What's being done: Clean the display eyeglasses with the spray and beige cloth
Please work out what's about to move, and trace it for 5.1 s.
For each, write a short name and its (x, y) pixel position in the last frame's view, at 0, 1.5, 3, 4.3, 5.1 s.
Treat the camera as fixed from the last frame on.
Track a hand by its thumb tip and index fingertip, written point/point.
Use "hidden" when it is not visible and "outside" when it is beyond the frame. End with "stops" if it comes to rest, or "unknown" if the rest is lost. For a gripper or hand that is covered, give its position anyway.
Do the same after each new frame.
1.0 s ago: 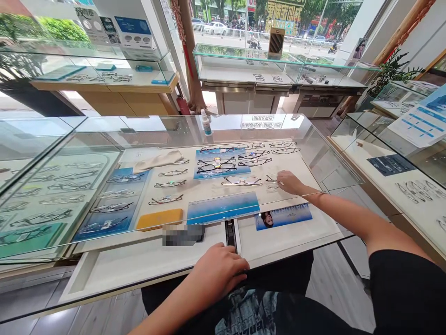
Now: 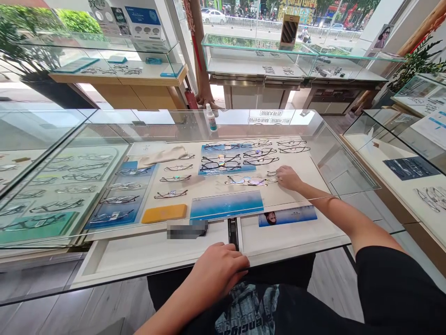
right hand: (276, 182)/(275, 176) (277, 183)/(277, 177) (281, 184)/(282, 183) (291, 207)/(303, 212) (295, 148)/(296, 151)

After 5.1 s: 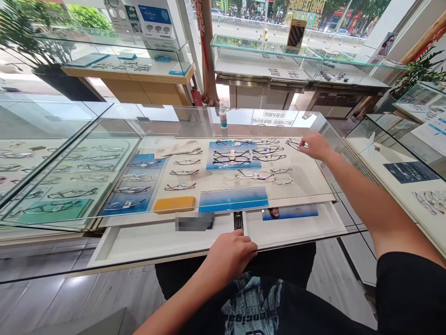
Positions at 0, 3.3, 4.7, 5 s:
thin metal-framed eyeglasses: (298, 145) (277, 152) hidden hidden
rimless eyeglasses with tag: (254, 175) (254, 175) (254, 178) (248, 210)
right hand: (300, 147)/(300, 150) (281, 159)/(276, 157) (257, 185)/(257, 185) (255, 218)/(252, 213)

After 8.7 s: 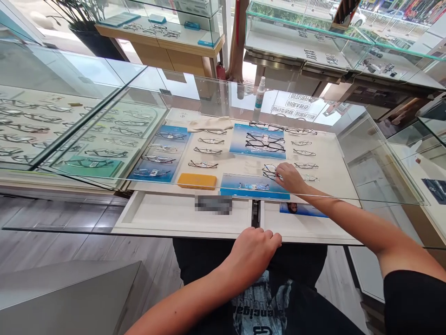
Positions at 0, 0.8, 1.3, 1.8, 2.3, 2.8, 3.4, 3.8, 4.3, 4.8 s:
slim wire-framed eyeglasses: (301, 131) (301, 131) (301, 131) (301, 131) (301, 131) (301, 131) (301, 131) (299, 132) (307, 220) (281, 169)
right hand: (278, 176)/(275, 178) (276, 165)/(274, 167) (273, 168)/(273, 169) (278, 161)/(275, 157) (274, 163)/(275, 159) (269, 165)/(271, 162) (302, 150)/(304, 163) (295, 136)/(296, 138) (321, 237)/(305, 223) (271, 184)/(274, 169)

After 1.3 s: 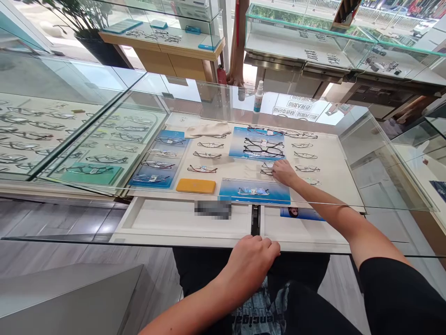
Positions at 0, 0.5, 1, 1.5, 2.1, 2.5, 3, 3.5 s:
slim wire-framed eyeglasses: (301, 134) (301, 134) (301, 134) (301, 134) (301, 134) (299, 135) (307, 231) (281, 173)
right hand: (273, 171)/(273, 173) (278, 165)/(276, 161) (274, 167)/(275, 162) (270, 169)/(271, 166) (302, 156)/(304, 168) (295, 139)/(297, 141) (322, 250)/(306, 232) (271, 189)/(275, 173)

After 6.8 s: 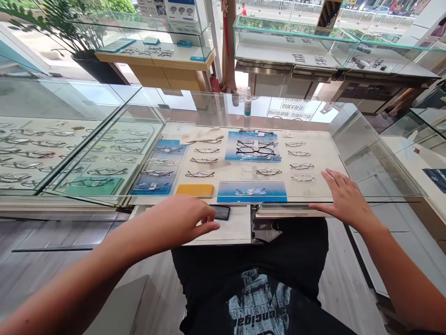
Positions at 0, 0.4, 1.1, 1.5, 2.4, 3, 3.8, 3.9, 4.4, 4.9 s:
black full-rim eyeglasses: (256, 150) (256, 150) (254, 149) (217, 209) (241, 171) stops
dark slim eyeglasses with tag: (256, 133) (256, 133) (256, 133) (256, 133) (256, 133) (256, 133) (256, 133) (256, 133) (264, 140) (261, 148)
right hand: (310, 203)/(321, 171) (307, 196)/(319, 169) stops

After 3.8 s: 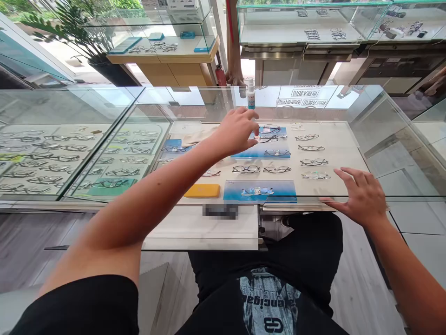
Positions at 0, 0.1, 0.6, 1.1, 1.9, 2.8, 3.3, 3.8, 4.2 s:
dark slim eyeglasses with tag: (262, 140) (262, 140) (267, 139) (261, 154) (244, 201) (257, 160) (246, 139) stops
left hand: (257, 140)/(256, 139) (258, 139)/(256, 138) (262, 138)/(261, 139) (251, 159)/(249, 161) (241, 202)/(238, 205) (252, 161)/(253, 164) (245, 145)/(242, 149) stops

